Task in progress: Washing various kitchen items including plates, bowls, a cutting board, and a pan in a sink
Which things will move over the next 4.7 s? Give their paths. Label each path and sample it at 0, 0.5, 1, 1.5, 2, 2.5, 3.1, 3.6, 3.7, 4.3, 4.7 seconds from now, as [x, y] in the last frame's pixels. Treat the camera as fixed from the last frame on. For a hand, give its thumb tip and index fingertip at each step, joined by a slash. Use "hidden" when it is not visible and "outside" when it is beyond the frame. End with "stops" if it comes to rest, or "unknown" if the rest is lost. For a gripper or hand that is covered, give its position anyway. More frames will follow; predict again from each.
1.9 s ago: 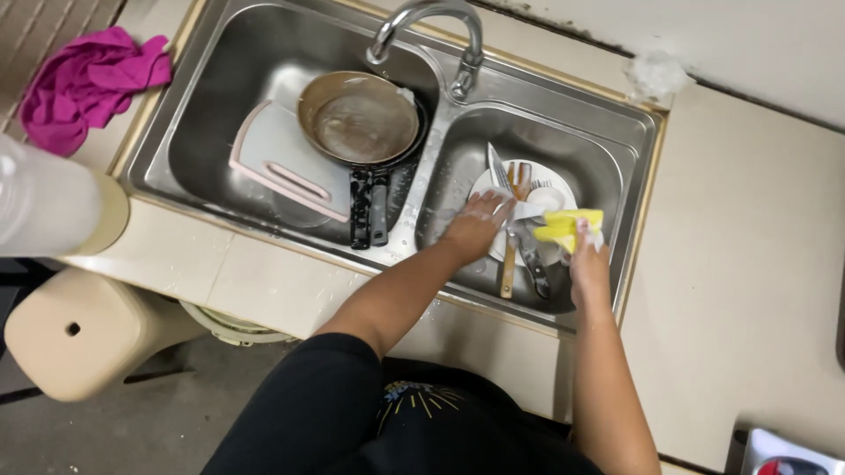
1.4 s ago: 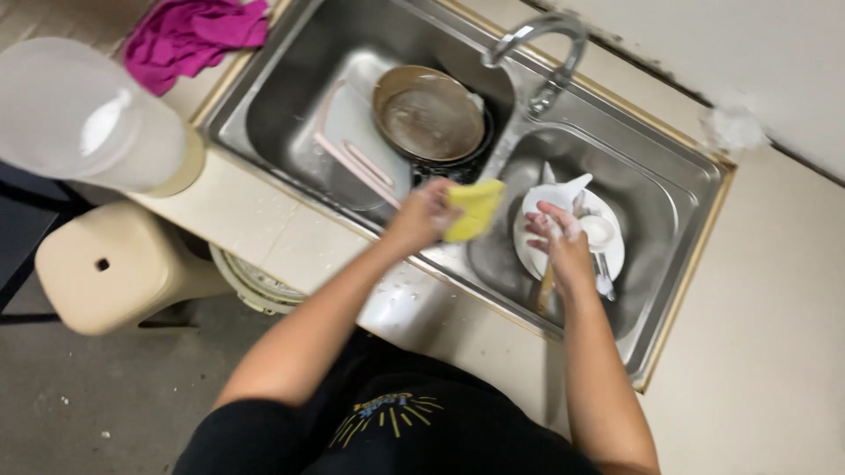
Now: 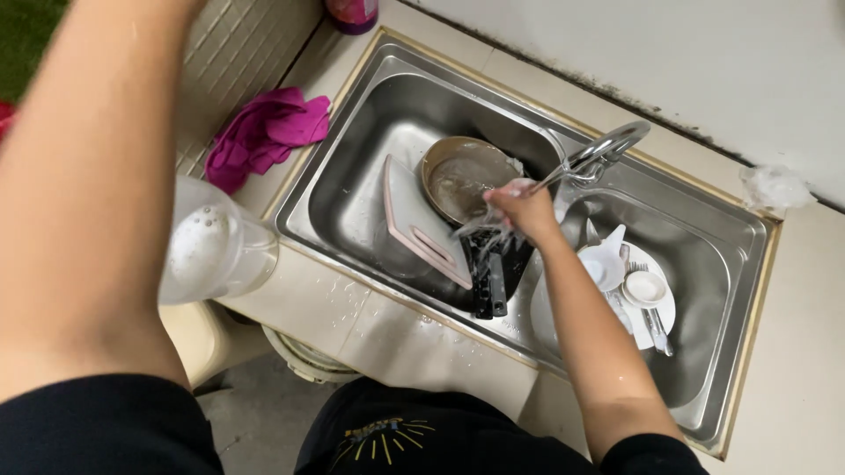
small white bowl: [644, 286] [644, 286] [644, 286] [644, 286] [644, 286] [644, 286] [622, 289] [607, 250] [596, 244] [603, 256] [604, 249]
curved chrome faucet spout: [610, 142] [610, 142] [610, 142] [635, 150] [681, 155] [679, 163] stops
right hand: [487, 196]/[496, 202] [496, 172]/[496, 182] [521, 200]/[527, 161] [614, 146]/[613, 167] [670, 207]/[673, 201] [620, 216]/[622, 241] [639, 295]/[647, 290] [628, 242]/[627, 245] [622, 231]/[619, 233] [629, 247]/[622, 238] [620, 259]/[624, 236]

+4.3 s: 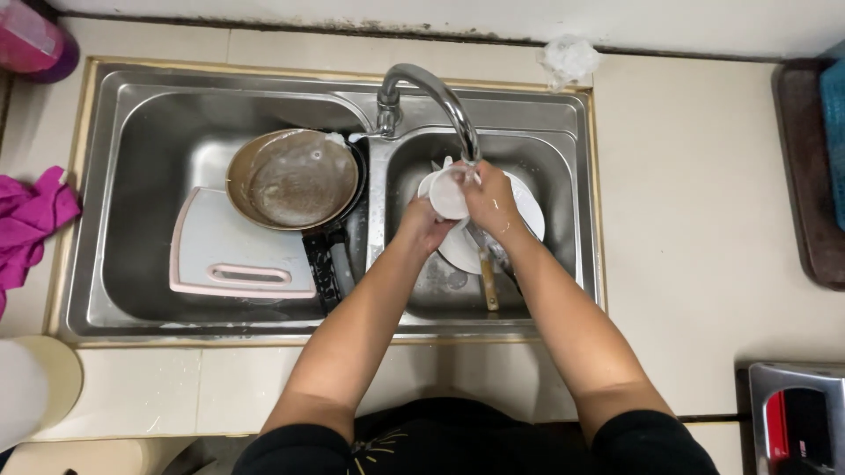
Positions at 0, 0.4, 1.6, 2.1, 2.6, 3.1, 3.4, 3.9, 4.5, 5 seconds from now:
small white bowl: [450, 194] [446, 188] [487, 197] [435, 185] [479, 196] [437, 194] [493, 218] [471, 206] [440, 180] [489, 206]
left hand: [444, 181]/[450, 177] [467, 210]/[458, 199] [455, 188]/[449, 198] [457, 213]/[439, 203] [459, 189]/[462, 167] [362, 153]/[352, 146] [430, 156]/[445, 154] [441, 152]/[443, 148] [330, 129]/[339, 135] [378, 129]/[379, 125]
right hand: [461, 177]/[454, 171] [450, 195]/[448, 170] [484, 187]/[484, 182] [439, 174]/[436, 166] [478, 198]/[478, 186] [448, 201]/[430, 184] [494, 214]/[489, 198] [471, 204]/[469, 189] [441, 181]/[441, 163] [508, 212]/[488, 204]

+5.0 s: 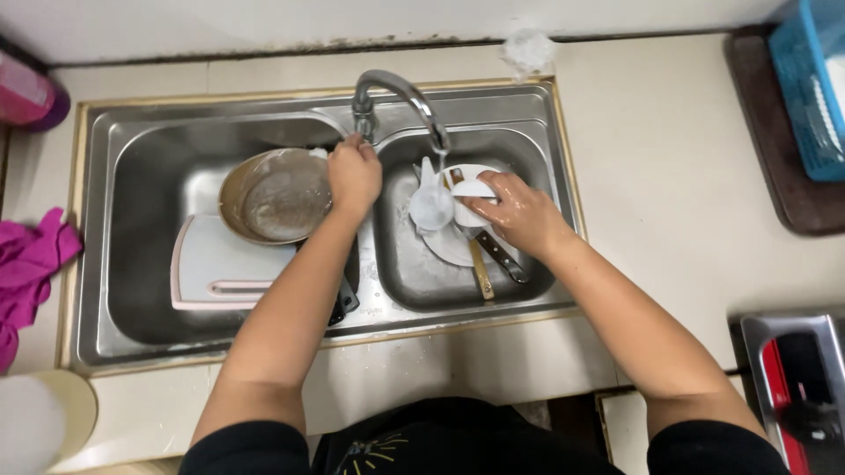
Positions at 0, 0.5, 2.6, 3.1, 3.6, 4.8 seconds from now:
small white bowl: [473, 202] [447, 229] outside outside outside hidden
left hand: [358, 143]/[360, 139] [426, 216]/[446, 225] unknown
right hand: [492, 205]/[471, 200] [457, 247]/[438, 216] outside [844, 137]/outside outside [438, 205]/[461, 200]

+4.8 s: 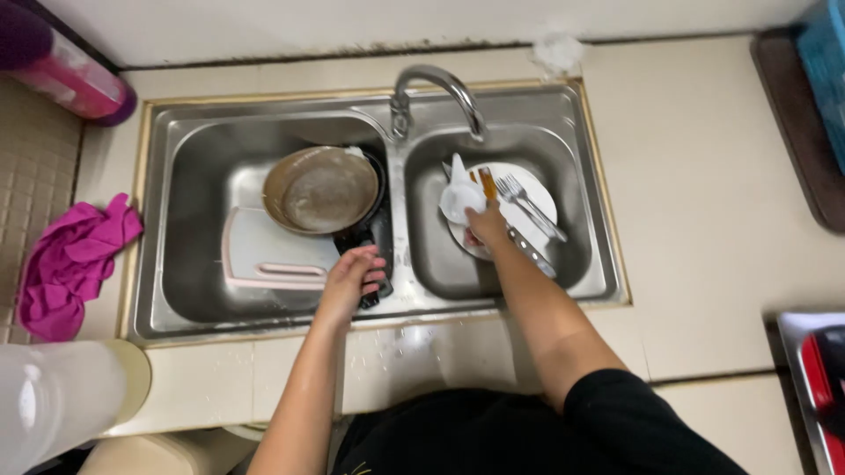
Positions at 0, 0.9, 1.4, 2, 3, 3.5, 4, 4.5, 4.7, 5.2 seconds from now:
white plastic measuring cup: [461, 201] [451, 181] [442, 181] [460, 192] [473, 186] [456, 168] [462, 175] [429, 147] [440, 153] [471, 162]
small chrome faucet lever: [399, 140] [393, 127] [379, 129] [379, 129] [379, 129] [379, 129] [379, 129] [379, 129] [382, 134] [397, 123]
left hand: [368, 257]/[375, 249] [390, 132]/[390, 135] [402, 157]/[392, 168] [444, 164]/[467, 176] [480, 175]/[454, 165] [476, 178]/[452, 162] [459, 202]/[471, 174] [385, 160]/[381, 139] [381, 153]/[382, 141] [406, 158]/[396, 124]
right hand: [463, 206]/[485, 202] [447, 172]/[444, 159] [448, 166]/[438, 150] [449, 154]/[442, 159] [487, 153]/[469, 161] [468, 177]/[458, 190] [487, 170]/[475, 200] [444, 159]/[442, 175] [465, 171]/[451, 181] [498, 198]/[488, 195]

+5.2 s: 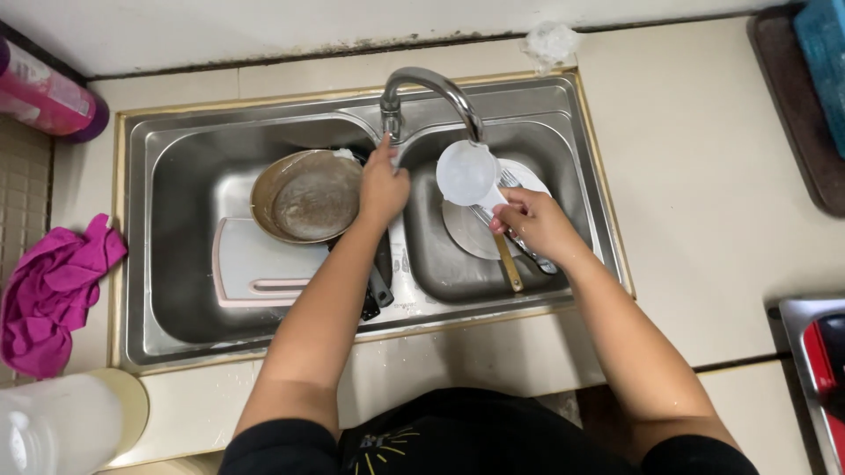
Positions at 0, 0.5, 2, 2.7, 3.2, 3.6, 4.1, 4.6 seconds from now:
white plastic measuring cup: [467, 173] [518, 196] hidden hidden hidden hidden hidden hidden
black-handled kitchen knife: [524, 247] [524, 247] [524, 247] [490, 214] [486, 223] [457, 199] [431, 198] [438, 202]
small chrome faucet lever: [389, 140] hidden hidden [394, 143] [390, 131] [377, 135] [372, 145] [372, 145]
left hand: [399, 171]/[387, 136] [472, 221]/[475, 211] [474, 246]/[477, 240] [425, 272]/[427, 257] [411, 146]/[411, 137] [372, 138]/[378, 134] [362, 182]/[355, 168] [320, 252]/[320, 240]
right hand: [498, 213]/[487, 209] [545, 233]/[531, 219] unknown

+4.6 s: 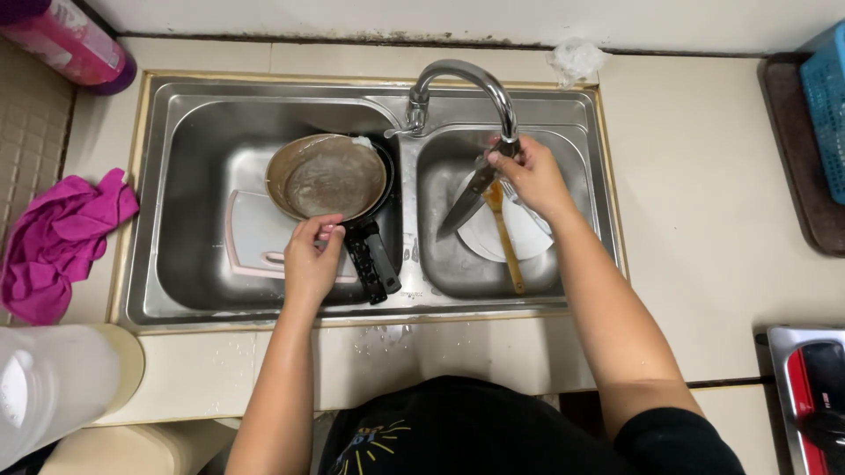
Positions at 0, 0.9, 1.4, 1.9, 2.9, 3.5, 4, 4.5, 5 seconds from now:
black-handled kitchen knife: [475, 189] [492, 198] [678, 190] outside hidden hidden hidden hidden hidden
wooden fork spatula: [504, 235] [504, 235] [504, 235] [504, 235] [498, 236] [486, 222] [446, 226] [431, 225] [435, 218]
bunch of metal forks: [512, 193] [512, 193] [512, 193] [512, 193] [512, 193] [514, 204] [475, 197] [464, 197] [468, 199]
left hand: [339, 231]/[341, 219] [352, 244]/[353, 232] [445, 225]/[448, 216] [501, 192]/[503, 190] [499, 238]/[485, 244] [484, 235]/[478, 230] [466, 229]/[461, 234] [459, 228]/[452, 234] [450, 216]/[456, 230]
right hand: [484, 156]/[486, 143] [496, 174]/[498, 157] [686, 168]/[695, 148] outside outside [520, 229]/[524, 215] [460, 215]/[463, 222] [466, 192]/[475, 170] [478, 188]/[486, 168]

